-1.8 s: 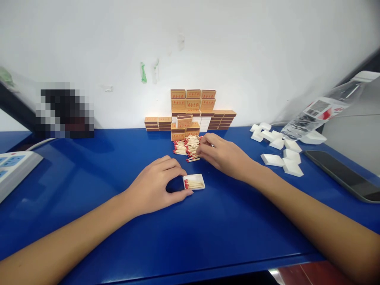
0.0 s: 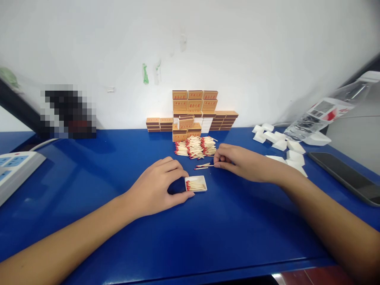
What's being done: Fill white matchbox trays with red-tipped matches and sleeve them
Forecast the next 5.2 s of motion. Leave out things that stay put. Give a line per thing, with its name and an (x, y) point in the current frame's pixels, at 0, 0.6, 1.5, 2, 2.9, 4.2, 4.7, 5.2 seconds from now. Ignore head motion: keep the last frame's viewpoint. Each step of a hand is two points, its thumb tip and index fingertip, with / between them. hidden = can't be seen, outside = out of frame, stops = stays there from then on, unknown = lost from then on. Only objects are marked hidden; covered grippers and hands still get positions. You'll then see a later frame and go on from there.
small bunch of red-tipped matches: (203, 166) (203, 166) (202, 169) (201, 170) (193, 183) (193, 185) (193, 184) hidden
right hand: (216, 162)/(220, 167) (204, 167)/(207, 166) (204, 167)/(210, 172) (202, 169)/(207, 173) (198, 184)/(199, 185) (195, 182)/(202, 184) (197, 182)/(204, 185) (208, 158)/(211, 160)

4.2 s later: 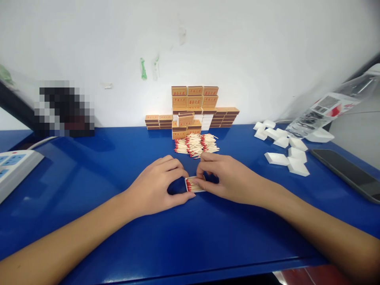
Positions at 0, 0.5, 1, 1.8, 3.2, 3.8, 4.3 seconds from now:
red-tipped match: hidden hidden hidden (213, 153) (193, 179) (192, 179) hidden
left hand: (193, 193)/(190, 183) (193, 193)/(189, 183) (193, 192)/(189, 181) (192, 189)/(188, 178) (193, 189)/(188, 177) (193, 189)/(189, 178) (194, 186)/(190, 174)
right hand: (194, 180)/(201, 182) (197, 180)/(204, 183) (208, 156)/(211, 158) (213, 153)/(216, 155) (197, 179)/(202, 180) (198, 179)/(200, 182) (217, 157)/(220, 157)

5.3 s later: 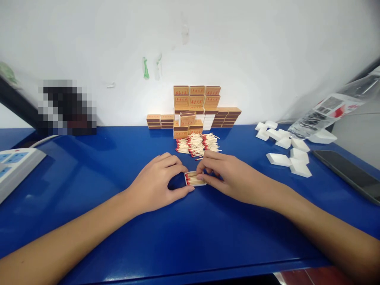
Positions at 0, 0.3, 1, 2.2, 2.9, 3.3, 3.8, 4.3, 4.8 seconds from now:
red-tipped match: hidden hidden hidden hidden (205, 153) (205, 154) (197, 168) (192, 170) hidden
right hand: (200, 174)/(202, 179) (200, 171)/(202, 175) (206, 158)/(210, 163) (207, 158)/(206, 159) (207, 155)/(205, 156) (206, 155)/(206, 157) (203, 166)/(206, 169) (204, 165)/(201, 169) (206, 156)/(207, 158)

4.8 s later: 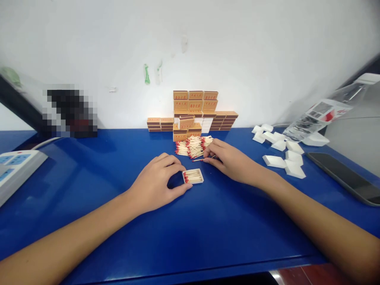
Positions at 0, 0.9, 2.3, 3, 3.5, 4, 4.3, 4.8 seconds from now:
red-tipped match: (198, 160) (191, 171) (192, 174) hidden hidden hidden hidden hidden
red-tipped match: hidden hidden hidden hidden (213, 157) (212, 158) (190, 172) hidden
right hand: (205, 158)/(206, 160) (200, 167)/(199, 171) (195, 174)/(199, 179) (199, 177)/(191, 180) (218, 156)/(218, 157) (213, 155)/(219, 161) (195, 170)/(195, 173) (217, 150)/(215, 152)

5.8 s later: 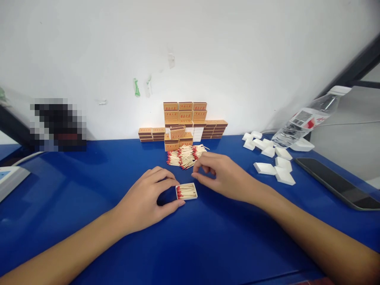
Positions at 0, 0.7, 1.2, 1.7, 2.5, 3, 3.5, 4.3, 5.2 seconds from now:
red-tipped match: hidden (202, 164) (196, 174) (184, 187) (180, 189) (179, 189) (181, 187) (181, 190) hidden
right hand: (197, 172)/(198, 175) (208, 163)/(211, 167) (204, 172)/(208, 176) (192, 187)/(195, 190) (190, 186)/(193, 190) (188, 189)/(193, 194) (190, 188)/(195, 193) (185, 189)/(187, 192) (193, 181)/(195, 184)

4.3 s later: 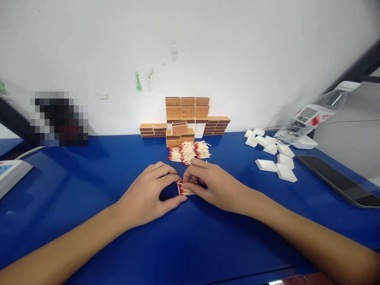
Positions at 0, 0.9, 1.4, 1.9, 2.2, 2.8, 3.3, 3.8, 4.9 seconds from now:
red-tipped match: hidden hidden (209, 166) (193, 171) (185, 181) hidden hidden hidden hidden
right hand: (186, 184)/(188, 187) (194, 176)/(197, 179) (212, 162)/(206, 163) (198, 171)/(200, 174) (193, 180)/(192, 182) (190, 181)/(190, 180) (190, 183)/(189, 185) (192, 182)/(193, 184) (191, 185)/(195, 185)

